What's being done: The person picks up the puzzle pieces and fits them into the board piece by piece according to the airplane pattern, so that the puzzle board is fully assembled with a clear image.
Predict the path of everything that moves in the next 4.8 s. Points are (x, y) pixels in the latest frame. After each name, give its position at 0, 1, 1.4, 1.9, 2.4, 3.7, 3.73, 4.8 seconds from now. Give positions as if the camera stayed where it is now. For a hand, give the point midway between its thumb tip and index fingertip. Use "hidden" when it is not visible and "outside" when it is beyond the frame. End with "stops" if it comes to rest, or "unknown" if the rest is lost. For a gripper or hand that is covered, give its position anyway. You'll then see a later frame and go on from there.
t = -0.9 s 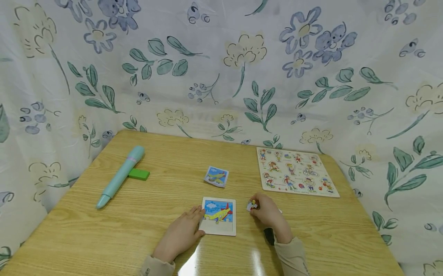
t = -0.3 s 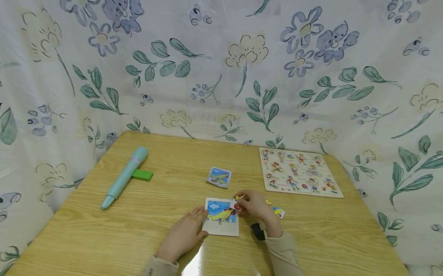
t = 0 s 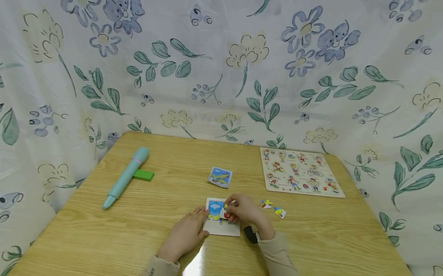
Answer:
white puzzle piece with red airplane nose: (226, 214) (216, 221) (212, 225) stops
right hand: (221, 209) (213, 219) (211, 223) (209, 222) (210, 223) (219, 213) (223, 210) (259, 203)

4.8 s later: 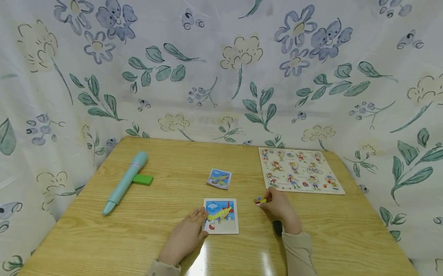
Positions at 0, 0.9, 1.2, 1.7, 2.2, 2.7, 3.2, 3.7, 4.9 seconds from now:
yellow, red and white puzzle piece: (262, 202) (225, 221) (219, 223) (220, 226) stops
blue, yellow and white puzzle piece: (275, 211) (275, 211) (275, 211) (275, 211) (275, 211) (273, 212) (274, 211) (262, 208) (253, 210)
right hand: (259, 203) (223, 219) (218, 223) (215, 223) (223, 214) (263, 201) (267, 211) (257, 208) (248, 206)

